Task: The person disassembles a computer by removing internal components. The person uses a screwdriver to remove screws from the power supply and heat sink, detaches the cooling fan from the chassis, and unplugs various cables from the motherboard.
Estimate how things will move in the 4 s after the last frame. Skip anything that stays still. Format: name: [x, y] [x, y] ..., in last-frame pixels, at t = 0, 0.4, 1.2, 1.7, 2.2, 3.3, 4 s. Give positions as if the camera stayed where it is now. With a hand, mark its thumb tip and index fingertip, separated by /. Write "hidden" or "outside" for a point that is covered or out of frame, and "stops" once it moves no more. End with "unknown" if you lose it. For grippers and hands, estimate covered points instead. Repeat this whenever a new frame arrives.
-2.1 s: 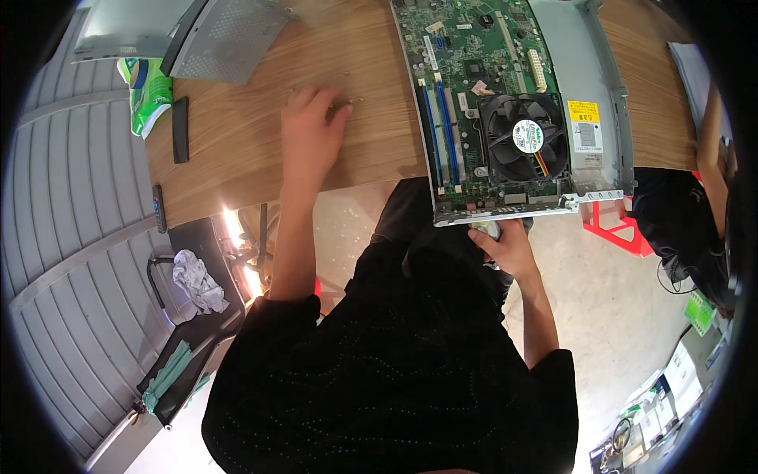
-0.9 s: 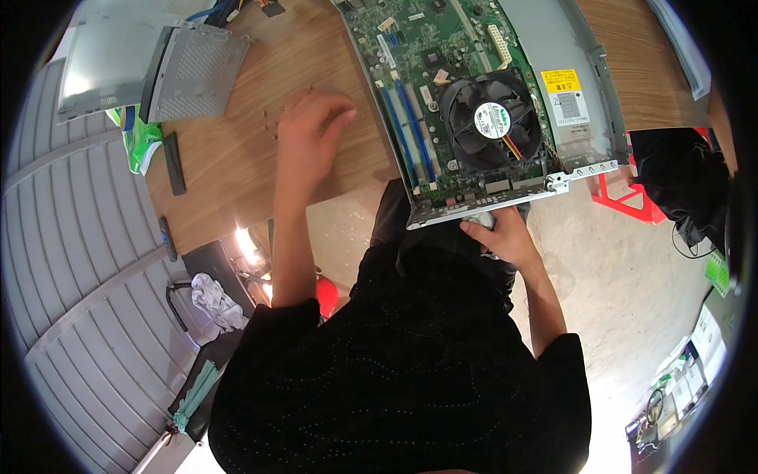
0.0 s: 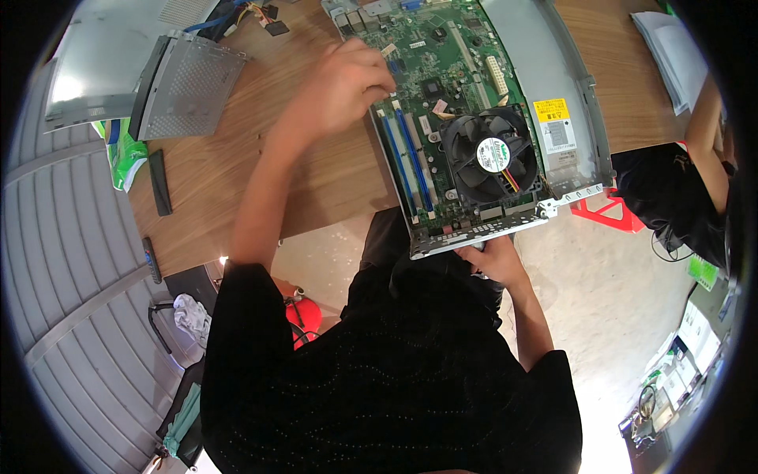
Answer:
yellow electric screwdriver wrapped in plastic: [476, 248] hidden hidden hidden hidden [482, 274] outside
left hand: [383, 94]/[386, 90] [385, 96]/[388, 92] [385, 95]/[390, 91] [389, 95]/[387, 89] [386, 97]/[387, 94] [397, 96]/[399, 91] [359, 58]/[368, 40]
right hand: [459, 248]/[450, 225] [458, 249]/[451, 231] [460, 250]/[452, 229] [458, 249]/[451, 233] [459, 250]/[458, 233] [471, 295]/[476, 265] outside

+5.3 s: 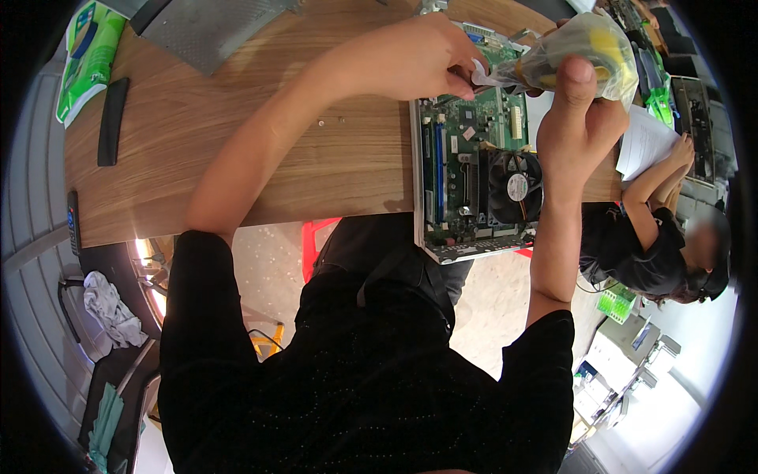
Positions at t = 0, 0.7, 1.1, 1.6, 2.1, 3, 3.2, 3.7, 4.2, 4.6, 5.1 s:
yellow electric screwdriver wrapped in plastic: [566, 62] [580, 74] [576, 70] [592, 77] [612, 111] [584, 103] [598, 105] [580, 105] [580, 118] [557, 102] [548, 96]
left hand: [471, 100]/[479, 76] [430, 104]/[430, 98] [430, 102]/[430, 94] [430, 103]/[430, 97] [424, 64]/[430, 57] [327, 71]/[323, 63] [374, 72]/[374, 65] [424, 111]/[437, 106] [426, 101]/[432, 99] [423, 91]/[429, 87] [425, 98]/[432, 94]
right hand: [577, 59]/[563, 39] [591, 78]/[580, 40] [595, 75]/[574, 39] [633, 90]/[609, 48] [667, 150]/[632, 67] [620, 142]/[600, 54] [642, 137]/[615, 61] [602, 83]/[625, 66] [622, 108]/[612, 67] [590, 77]/[598, 44] [581, 64]/[588, 36]

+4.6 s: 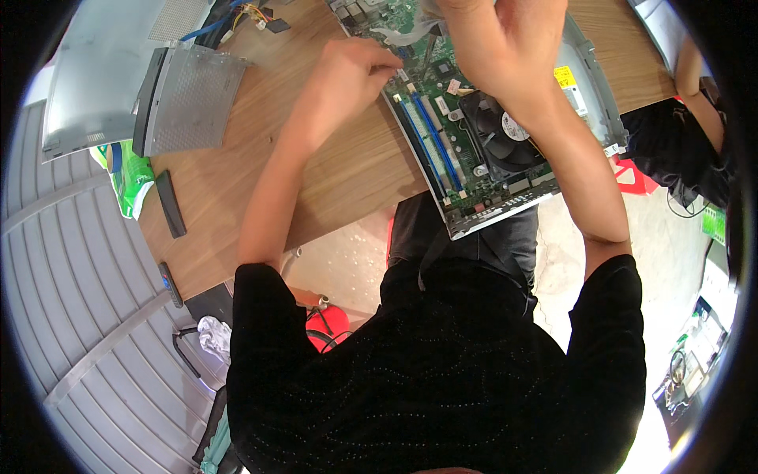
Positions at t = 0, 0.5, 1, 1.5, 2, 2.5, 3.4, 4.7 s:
yellow electric screwdriver wrapped in plastic: [430, 14] [423, 14] [420, 19] [415, 18] [417, 19] [416, 20] [412, 25] [435, 20]
left hand: [389, 71]/[394, 63] [394, 75]/[400, 68] [398, 81]/[402, 77] [395, 81]/[397, 79] [407, 72]/[405, 64] [393, 61]/[395, 57] [391, 67]/[395, 65] [387, 90]/[397, 78]

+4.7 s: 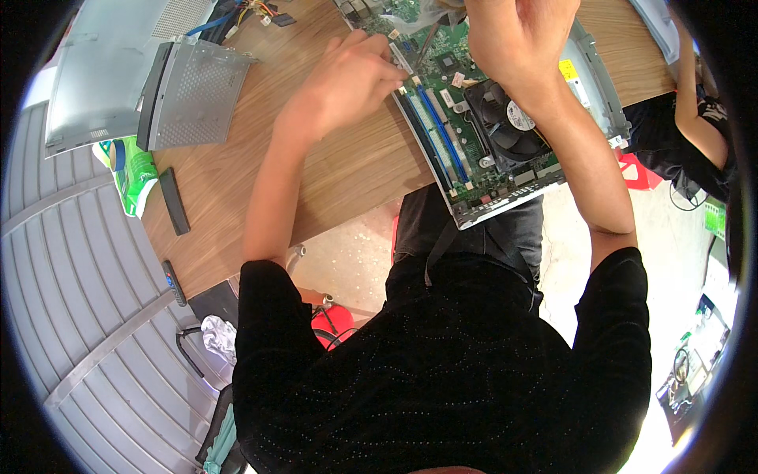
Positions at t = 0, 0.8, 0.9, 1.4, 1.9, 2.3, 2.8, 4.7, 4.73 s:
yellow electric screwdriver wrapped in plastic: [441, 8] [432, 8] [429, 9] [418, 11] [436, 7] [451, 6] [452, 6] outside outside
left hand: [392, 84]/[401, 73] [391, 70]/[397, 61] [390, 69]/[396, 60] [395, 70]/[400, 63] [394, 68]/[399, 55] [396, 68]/[394, 57] [394, 67]/[395, 55] [399, 57]/[396, 47] [399, 57]/[396, 47]

